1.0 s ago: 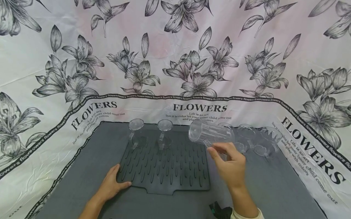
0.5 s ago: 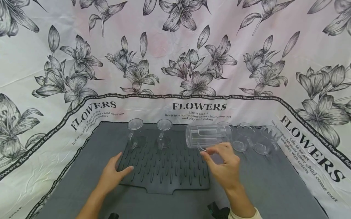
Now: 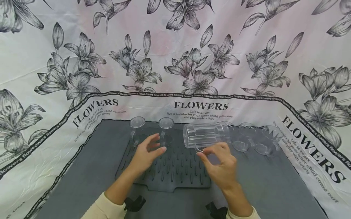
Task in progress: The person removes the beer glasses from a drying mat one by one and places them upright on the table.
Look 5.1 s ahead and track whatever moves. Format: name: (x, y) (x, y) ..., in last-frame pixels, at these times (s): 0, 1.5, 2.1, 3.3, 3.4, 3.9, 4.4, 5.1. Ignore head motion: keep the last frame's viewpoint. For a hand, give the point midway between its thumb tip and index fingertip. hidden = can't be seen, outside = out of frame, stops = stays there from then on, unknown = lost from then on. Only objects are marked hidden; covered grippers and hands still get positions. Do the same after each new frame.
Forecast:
clear beer mug with handle: (206, 136) (191, 132) (189, 133) (185, 136) (187, 136) (197, 136) (210, 138) (226, 144)
left hand: (165, 140) (177, 131) (178, 138) (170, 147) (167, 148) (150, 151) (134, 154) (129, 162)
right hand: (203, 152) (214, 143) (211, 141) (195, 151) (195, 152) (203, 153) (215, 156) (229, 161)

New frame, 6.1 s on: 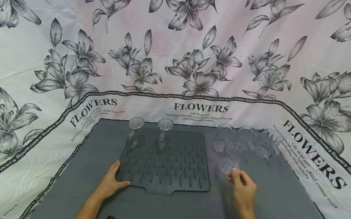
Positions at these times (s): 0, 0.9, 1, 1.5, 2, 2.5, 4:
clear beer mug with handle: (231, 158) (229, 164) stops
right hand: (234, 171) (232, 175) (232, 175) (248, 173) (237, 166) (192, 143) (166, 139)

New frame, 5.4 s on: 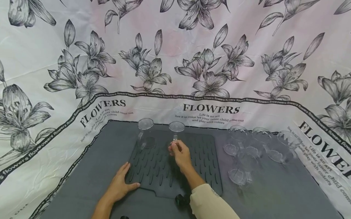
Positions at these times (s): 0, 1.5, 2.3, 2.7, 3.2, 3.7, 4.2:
clear beer mug with handle: (177, 137) (210, 133) (212, 137) (213, 135) (204, 138) (195, 140) (190, 136)
left hand: (139, 172) (138, 172) (140, 157) (159, 143) (179, 133) (178, 138) (173, 136)
right hand: (174, 143) (209, 152) (214, 156) (210, 159) (202, 163) (194, 166) (217, 148)

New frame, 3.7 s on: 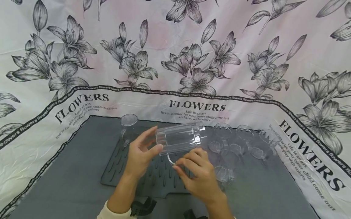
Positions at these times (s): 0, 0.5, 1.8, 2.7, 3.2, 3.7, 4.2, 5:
clear beer mug with handle: (179, 139) (174, 134) (183, 140) (232, 135) (247, 141) (265, 146) (266, 150) (253, 164)
left hand: (163, 136) (158, 134) (175, 147) (132, 148) (117, 156) (112, 165) (116, 171) unknown
right hand: (177, 166) (201, 147) (200, 156) (241, 154) (257, 159) (273, 163) (274, 167) (261, 174)

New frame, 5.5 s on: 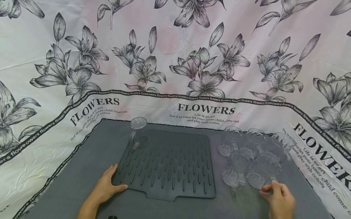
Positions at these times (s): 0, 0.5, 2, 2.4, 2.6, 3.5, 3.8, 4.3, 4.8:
right hand: (271, 183) (273, 182) (260, 163) (227, 154) (211, 150) (166, 141) (156, 139) (144, 143) (139, 142)

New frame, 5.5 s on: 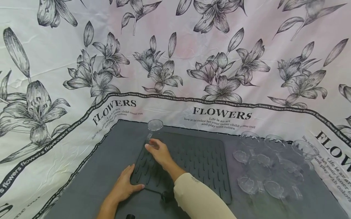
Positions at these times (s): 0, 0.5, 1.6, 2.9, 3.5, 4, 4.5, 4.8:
clear beer mug with handle: (155, 134) (154, 134) (161, 135) (200, 143) (231, 140) (248, 139) (242, 140) (240, 145)
left hand: (142, 174) (143, 173) (143, 173) (143, 173) (143, 174) (143, 174) (142, 172) (141, 165)
right hand: (151, 141) (148, 142) (158, 145) (197, 161) (224, 157) (234, 158) (239, 160) (235, 164)

